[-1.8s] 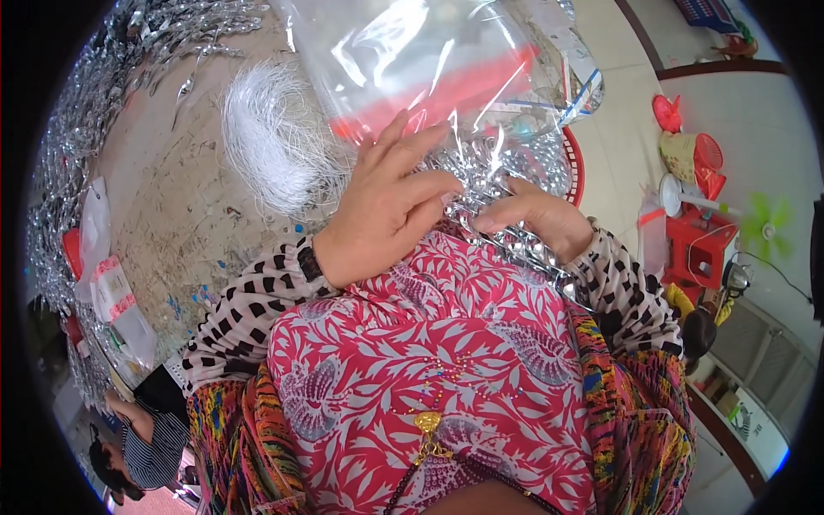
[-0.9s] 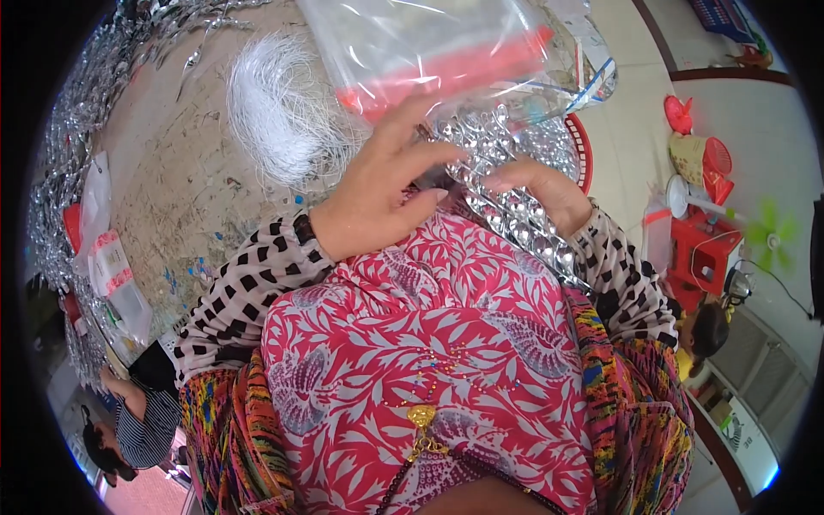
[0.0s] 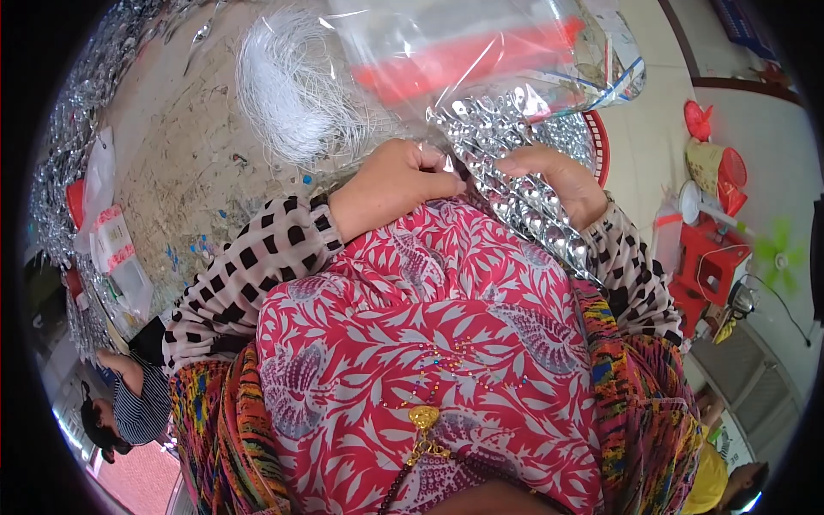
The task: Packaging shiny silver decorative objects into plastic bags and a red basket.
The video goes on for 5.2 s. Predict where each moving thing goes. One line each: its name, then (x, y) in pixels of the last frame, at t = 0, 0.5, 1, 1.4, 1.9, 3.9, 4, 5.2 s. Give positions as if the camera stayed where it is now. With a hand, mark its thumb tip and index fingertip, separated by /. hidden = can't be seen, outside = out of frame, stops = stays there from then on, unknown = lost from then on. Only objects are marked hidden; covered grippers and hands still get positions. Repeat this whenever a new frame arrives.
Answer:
bundle of silver spiral ornaments: (518, 191) (518, 174) (380, 276) (243, 284) (212, 255) (60, 352) hidden (49, 264)
clear plastic bag: (453, 88) (466, 78) (250, 187) (168, 264) (182, 233) (60, 352) hidden (53, 263)
left hand: (461, 187)/(455, 189) (485, 202)/(478, 208) (209, 179)/(221, 193) (162, 295)/(167, 297) (180, 251)/(187, 239) unknown
right hand: (519, 212)/(492, 164) (565, 206)/(518, 150) (242, 177)/(167, 126) (147, 262)/(165, 265) (158, 222)/(168, 225) unknown

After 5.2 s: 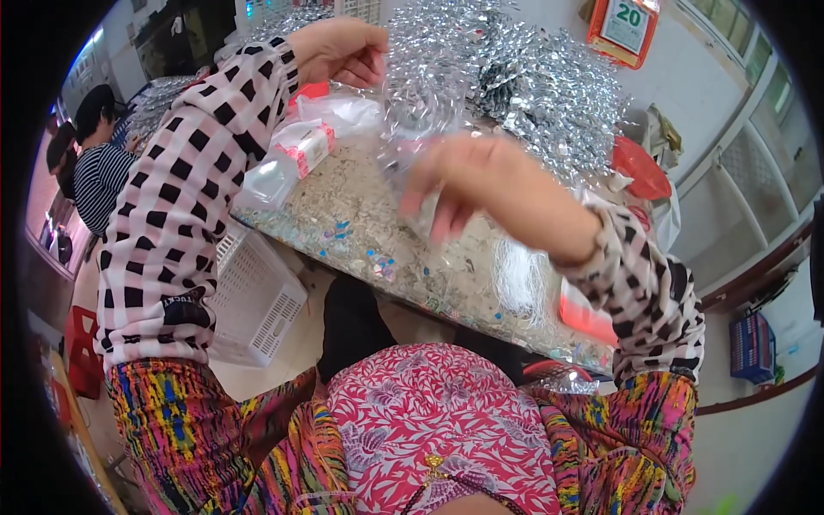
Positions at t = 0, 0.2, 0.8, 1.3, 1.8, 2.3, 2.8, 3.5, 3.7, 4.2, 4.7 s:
bundle of silver spiral ornaments: (425, 109) (383, 181) (383, 189) (411, 249) (427, 315) (451, 298) (457, 275) (463, 268) (477, 267) stops
clear plastic bag: (425, 116) (379, 169) (375, 178) (406, 243) (427, 315) (455, 288) (461, 264) (469, 260) (483, 260) stops
red adhesive backing strip: hidden (292, 126) (293, 66) (386, 108) (459, 150) (508, 184) (495, 176) (499, 192) (508, 188) stops
left hand: (380, 43)/(374, 54) (398, 49)/(390, 60) outside (289, 182)/(324, 156) (368, 206)/(390, 206) (410, 205)/(419, 212) (413, 187)/(447, 199) (447, 238)/(469, 250) (455, 243)/(480, 256) (429, 226)/(460, 214) (442, 214)/(452, 197)
right hand: (450, 130)/(439, 173) (514, 107)/(485, 124) (467, 64)/(446, 72) (555, 101)/(516, 97) (542, 223)/(526, 217) (539, 234)/(526, 232) (544, 240)/(529, 237) (450, 309)/(422, 289) (454, 310)/(430, 285) (557, 248)/(556, 231) (559, 253)/(557, 239)

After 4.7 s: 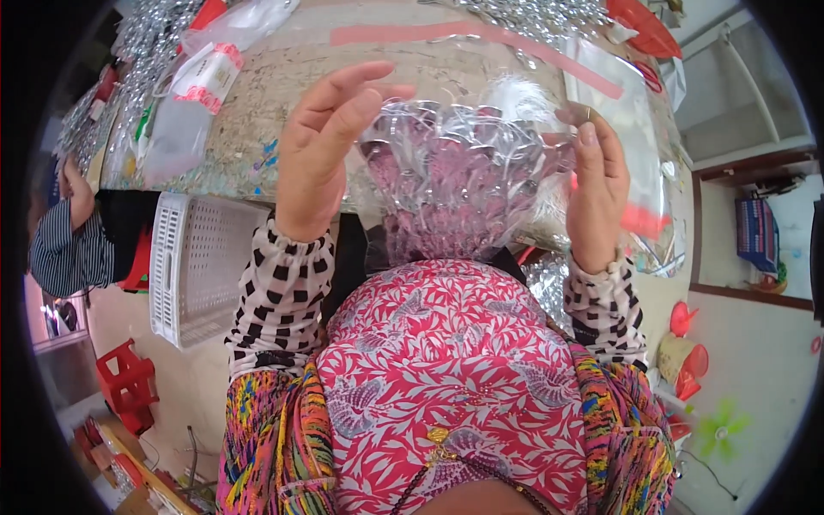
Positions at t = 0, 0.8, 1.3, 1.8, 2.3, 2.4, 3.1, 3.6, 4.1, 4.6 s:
bundle of silver spiral ornaments: (453, 178) (445, 176) (407, 191) (383, 216) (375, 243) (392, 229) (484, 197) (474, 194) (470, 192) (462, 192)
clear plastic bag: (457, 161) (451, 162) (417, 171) (385, 203) (379, 232) (396, 217) (483, 188) (472, 186) (470, 184) (464, 182)
red adhesive backing strip: (483, 31) (482, 37) (456, 38) (344, 64) (347, 81) (392, 46) hidden hidden hidden hidden
left hand: (369, 99)/(386, 65) (334, 74)/(365, 68) (330, 70)/(355, 56) (331, 84)/(363, 57) (338, 104)/(358, 83) (332, 90)/(356, 75) (352, 52)/(384, 46) (334, 60)/(356, 52) (319, 61)/(352, 51) (312, 64)/(348, 54)
right hand: (583, 131)/(573, 106) (593, 130)/(598, 121) (630, 86)/(640, 59) (389, 66)/(339, 46) (392, 64)/(356, 59) (446, 25)/(411, 6) (616, 320)/(609, 318) (589, 275)/(581, 272) (644, 271)/(651, 258) (578, 134)/(572, 132)

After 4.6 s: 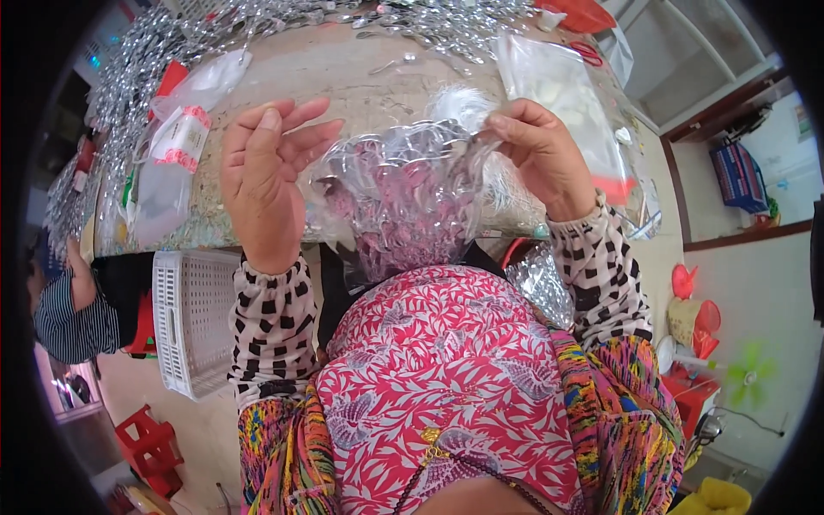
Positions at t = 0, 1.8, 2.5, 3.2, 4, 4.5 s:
bundle of silver spiral ornaments: (402, 196) (393, 187) (402, 186) (384, 191) (425, 200) (429, 206)
clear plastic bag: (402, 187) (393, 187) (402, 186) (384, 191) (425, 200) (429, 206)
left hand: (260, 118)/(287, 104) (297, 184)/(317, 172) (288, 176)/(325, 164) (328, 193)/(327, 138) (384, 191)/(392, 187) (389, 185)/(396, 173)
right hand: (500, 120)/(495, 120) (505, 148)/(499, 144) (524, 144)/(503, 147) (477, 144)/(487, 84) (523, 160)/(514, 155) (524, 145)/(507, 136)

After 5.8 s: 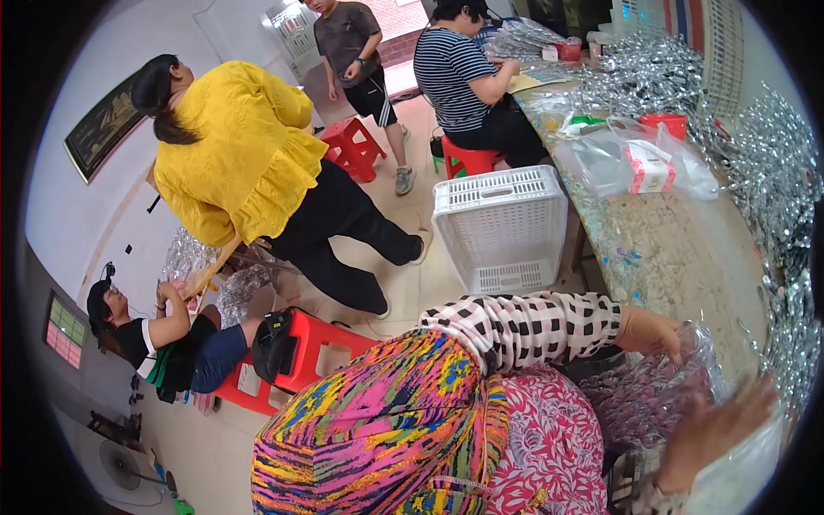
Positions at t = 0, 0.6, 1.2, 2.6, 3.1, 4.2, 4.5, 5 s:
bundle of silver spiral ornaments: (650, 386) (641, 381) (660, 386) (639, 398) (646, 400) (647, 400) (648, 402) (640, 413)
clear plastic bag: (650, 386) (643, 381) (662, 386) (641, 398) (649, 400) (650, 400) (650, 402) (642, 413)
left hand: (676, 364)/(683, 359) (663, 368)/(676, 370) (679, 383)/(663, 375) (659, 397)/(673, 394) (658, 398)/(656, 383) (661, 394)/(656, 374) (660, 396)/(654, 376) (654, 417)/(661, 412)
right hand: (703, 394)/(765, 371) (636, 384)/(685, 357) (629, 394)/(666, 376) (655, 405)/(700, 379) (640, 425)/(695, 420) (646, 425)/(676, 411) (649, 434)/(679, 420) (672, 419)/(718, 389)

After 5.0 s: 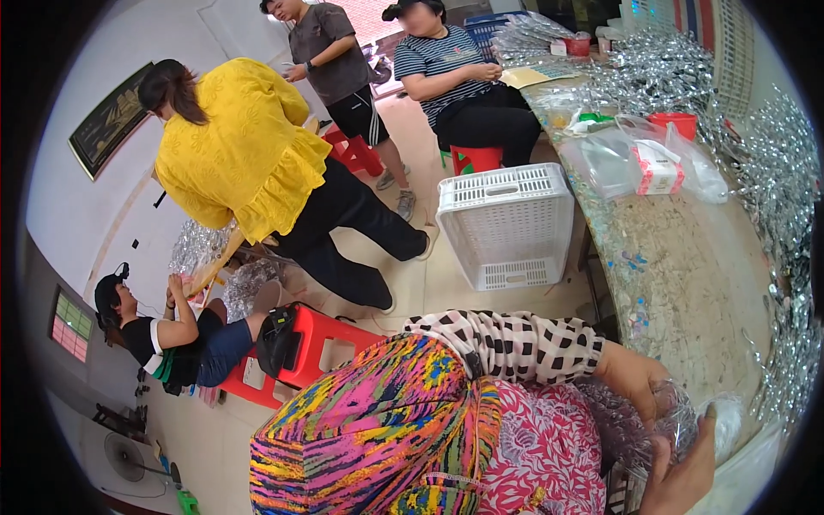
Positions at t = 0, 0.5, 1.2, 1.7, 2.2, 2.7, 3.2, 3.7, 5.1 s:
bundle of silver spiral ornaments: (633, 425) (630, 417) (626, 416) (631, 410) (650, 407) (650, 418) (658, 410) (655, 401) (656, 409)
clear plastic bag: (636, 425) (633, 417) (628, 416) (634, 410) (650, 407) (650, 418) (658, 410) (655, 401) (656, 409)
left hand: (648, 429)/(655, 424) (639, 426)/(667, 417) (642, 417)/(654, 410) (634, 397)/(637, 397) (641, 338)/(652, 342) (664, 328)/(671, 341) (667, 321)/(676, 334) (678, 318)/(677, 320) (675, 344)/(696, 335)
right hand: (664, 435)/(714, 406) (660, 424)/(691, 418) (662, 440)/(705, 418) (675, 461)/(689, 447) (679, 479)/(678, 457) (679, 473)/(681, 461) (645, 450)/(657, 440) (645, 446)/(667, 435) (712, 414)/(749, 404)

